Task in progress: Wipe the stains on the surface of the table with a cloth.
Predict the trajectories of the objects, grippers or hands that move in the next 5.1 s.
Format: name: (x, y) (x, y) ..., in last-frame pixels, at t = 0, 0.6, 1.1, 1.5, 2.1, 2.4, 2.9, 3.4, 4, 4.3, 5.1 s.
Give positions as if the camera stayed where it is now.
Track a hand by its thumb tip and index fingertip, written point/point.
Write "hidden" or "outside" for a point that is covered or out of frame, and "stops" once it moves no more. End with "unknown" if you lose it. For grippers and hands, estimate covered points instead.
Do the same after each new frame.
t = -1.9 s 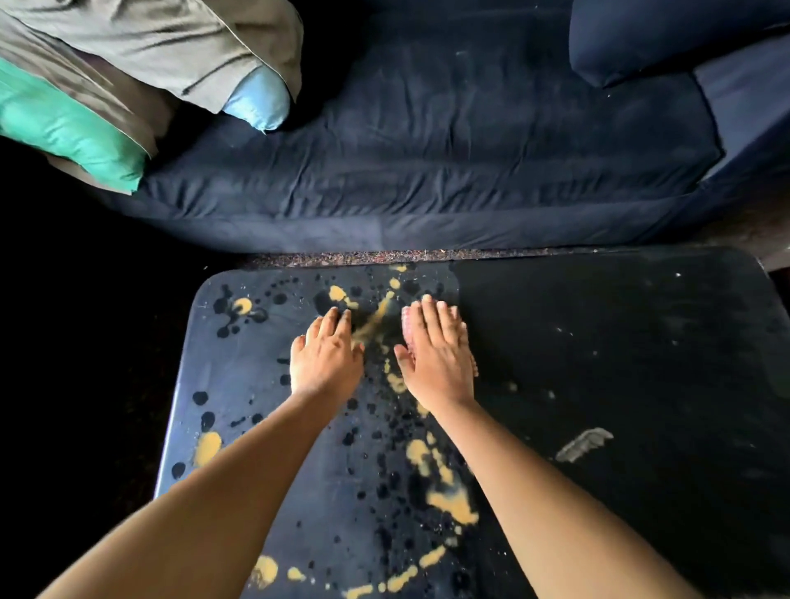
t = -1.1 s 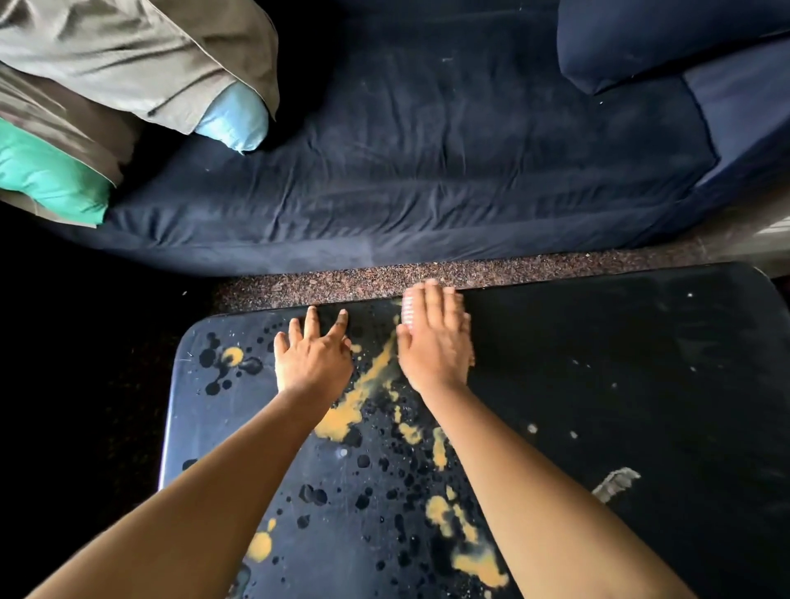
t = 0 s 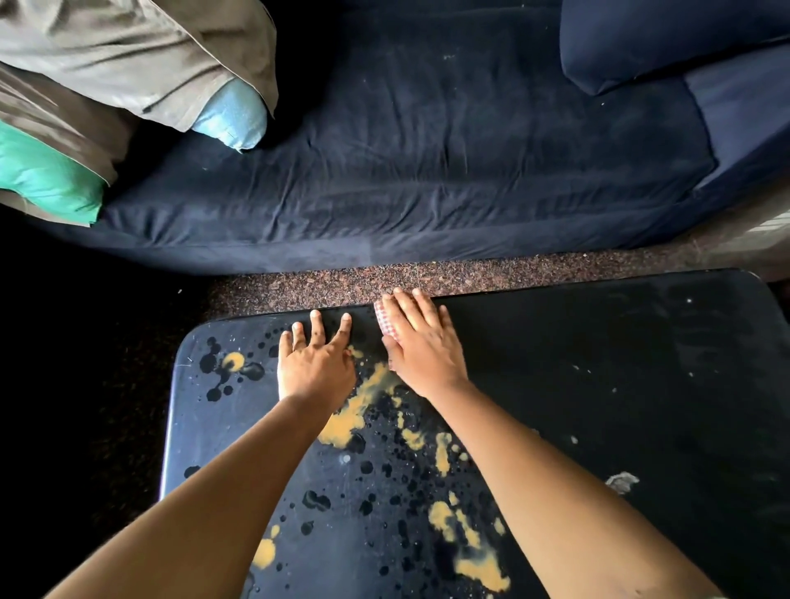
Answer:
red and white checkered cloth: (386, 320) (431, 319) (416, 321) (423, 316) (401, 366) (406, 375) (388, 414) (394, 434) (463, 403) (384, 462) (407, 493)
left hand: (348, 346)/(347, 306) (347, 349)/(347, 307) (350, 349)/(346, 308) (348, 349)/(344, 309) (365, 435)/(323, 371) (374, 484)/(314, 402) (372, 485)/(311, 401) (370, 487)/(312, 404) (370, 488)/(311, 403) (370, 489)/(313, 405) (366, 565)/(297, 504)
right hand: (388, 335)/(391, 292) (428, 333)/(445, 293) (409, 336)/(428, 294) (417, 331)/(436, 290) (410, 385)/(405, 342) (408, 395)/(413, 349) (392, 437)/(394, 391) (406, 457)/(403, 407) (457, 425)/(478, 384) (390, 487)/(388, 433) (402, 523)/(419, 467)

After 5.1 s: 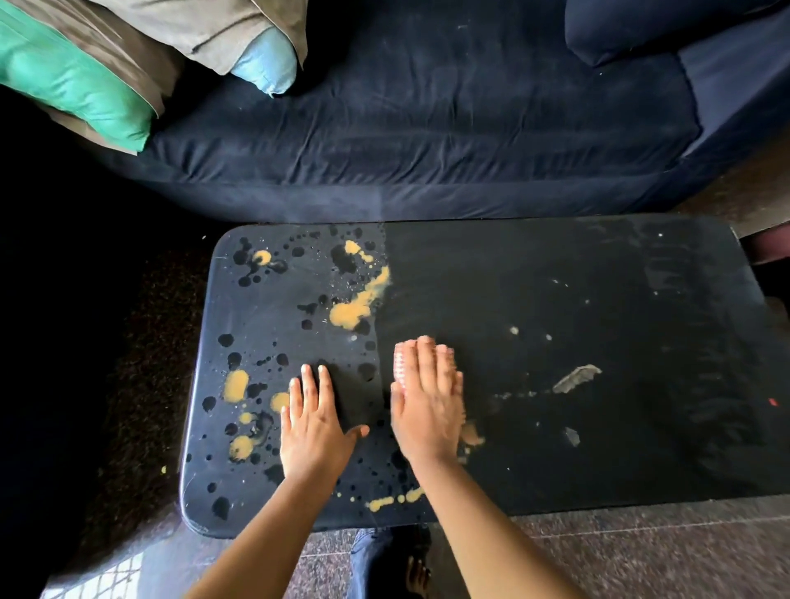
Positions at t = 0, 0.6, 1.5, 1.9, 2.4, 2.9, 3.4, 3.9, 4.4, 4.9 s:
red and white checkered cloth: (402, 366) (400, 408) (407, 452) (415, 456) (413, 468) (451, 463) (442, 475) (584, 434) (465, 464) (391, 429)
left hand: (365, 415)/(311, 362) (364, 416)/(317, 358) (365, 417)/(316, 359) (363, 425)/(343, 375) (360, 440)/(352, 391) (360, 440)/(351, 391) (361, 439)/(352, 390) (360, 440)/(351, 391) (361, 440)/(351, 391) (351, 414)/(345, 375)
right hand: (397, 389)/(414, 347) (408, 433)/(408, 385) (409, 483)/(412, 430) (412, 489)/(423, 437) (407, 499)/(423, 445) (434, 484)/(461, 441) (427, 471)/(470, 471) (575, 451)/(609, 441) (471, 455)/(485, 455) (379, 425)/(395, 416)

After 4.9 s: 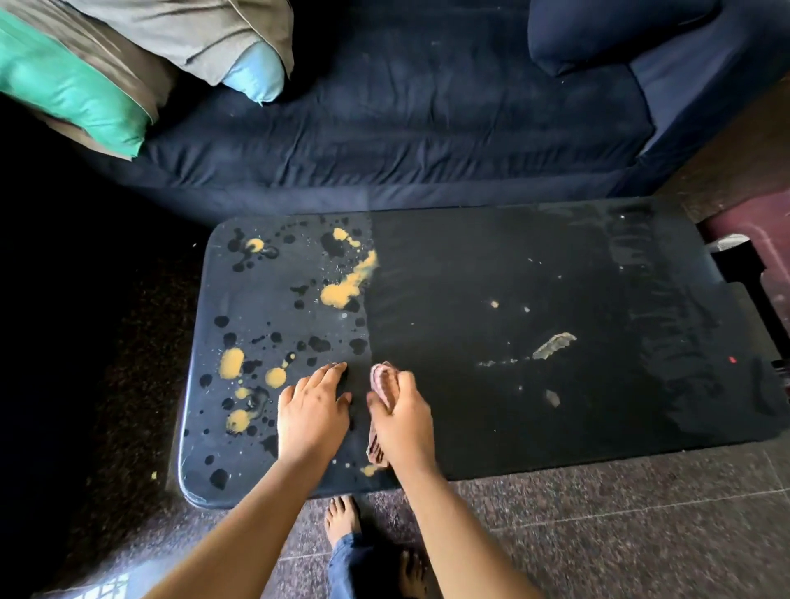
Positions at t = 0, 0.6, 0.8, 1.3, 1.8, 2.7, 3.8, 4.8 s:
red and white checkered cloth: (383, 398) (376, 244) (420, 224) (414, 205) (396, 217) (359, 219) (383, 253) (355, 285)
left hand: (345, 385)/(338, 350) (329, 305)/(297, 256) (327, 332)/(295, 256) (324, 337)/(294, 254) (325, 335)/(292, 252) (327, 335)/(287, 252) (325, 336)/(284, 255) (308, 341)/(266, 269)
right hand: (372, 394)/(387, 386) (377, 250)/(390, 238) (417, 234)/(437, 225) (419, 215)/(431, 204) (396, 223)/(405, 191) (367, 231)/(369, 197) (386, 268)/(400, 233) (360, 304)/(373, 263)

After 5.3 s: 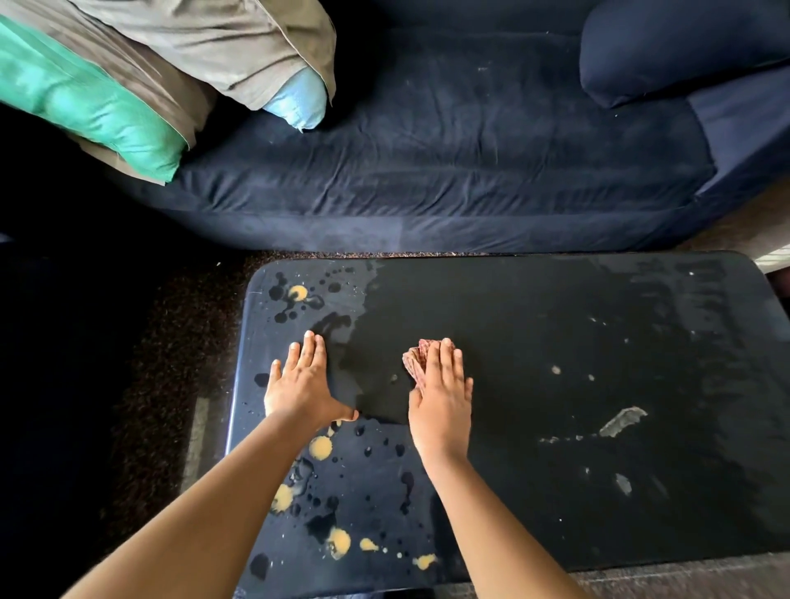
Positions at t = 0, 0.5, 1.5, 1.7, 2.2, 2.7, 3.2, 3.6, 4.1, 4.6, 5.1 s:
red and white checkered cloth: (417, 363) (406, 371) (363, 406) (406, 413) (401, 435) (387, 458) (374, 488) (402, 505) (417, 518) (427, 513) (399, 507)
left hand: (358, 410)/(316, 327) (358, 412)/(317, 326) (342, 378)/(318, 327) (339, 374)/(317, 327) (316, 484)/(291, 427) (306, 542)/(237, 481) stops
right hand: (422, 384)/(444, 338) (414, 391)/(432, 346) (373, 428)/(381, 376) (414, 436)/(426, 387) (407, 464)/(424, 416) (389, 485)/(408, 436) (372, 522)/(391, 468) (402, 534)/(425, 485) (420, 558)/(438, 502) (431, 549)/(444, 493) (406, 543)/(409, 489)

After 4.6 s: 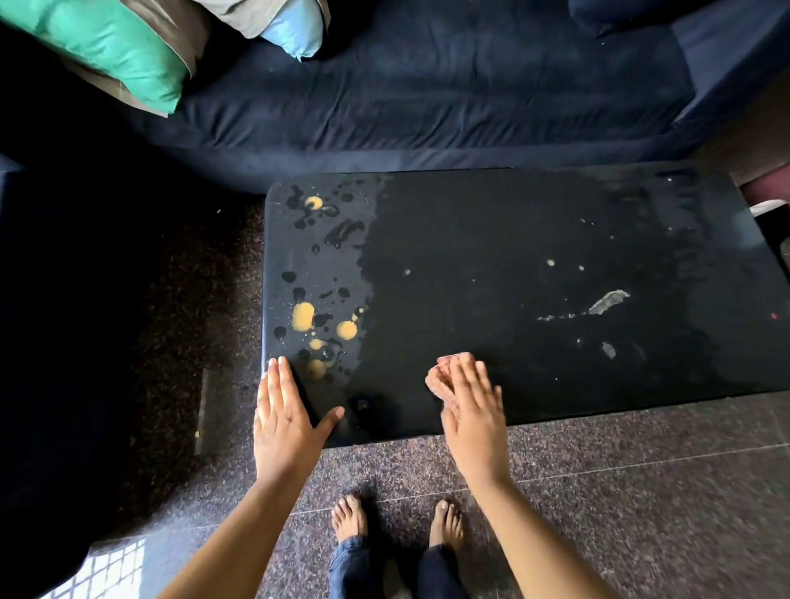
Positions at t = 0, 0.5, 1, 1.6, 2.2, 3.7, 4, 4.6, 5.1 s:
red and white checkered cloth: (442, 380) (419, 368) (417, 368) (396, 320) (364, 174) (313, 188) (351, 188) (298, 207) (298, 205)
left hand: (339, 403)/(275, 358) (339, 404)/(276, 358) (338, 404)/(275, 357) (290, 356)/(262, 310) (307, 258)/(262, 204) stops
right hand: (446, 409)/(456, 361) (427, 397)/(427, 352) (425, 397)/(430, 356) (392, 316)/(396, 296) (366, 187)/(378, 157) (319, 207)/(329, 170) (357, 204)/(372, 173) (309, 227)/(304, 187) (317, 223)/(304, 190)

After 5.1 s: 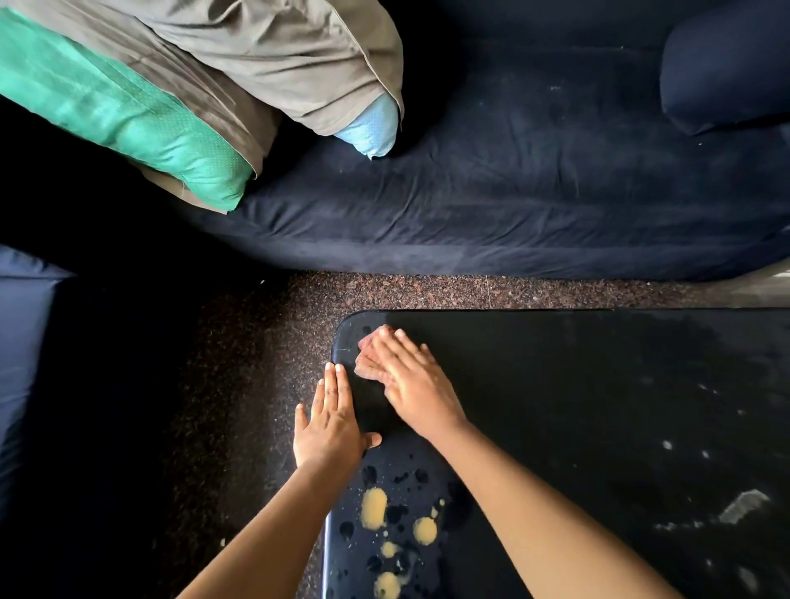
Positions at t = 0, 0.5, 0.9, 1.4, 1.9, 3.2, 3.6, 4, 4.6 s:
red and white checkered cloth: (372, 356) (416, 320) (441, 363) (432, 394) (435, 415) (434, 489) (427, 509) (435, 526) (378, 575)
left hand: (376, 427)/(331, 361) (375, 426)/(331, 360) (377, 425)/(331, 361) (342, 445)/(331, 383) (342, 444)/(332, 391) (340, 546)/(321, 485) (332, 582)/(316, 519) stops
right hand: (393, 378)/(380, 337) (420, 343)/(433, 303) (439, 395)/(456, 352) (430, 423)/(454, 382) (428, 445)/(456, 403) (436, 516)/(452, 469) (434, 543)/(440, 492) (443, 561)/(446, 508) outside/(397, 555)

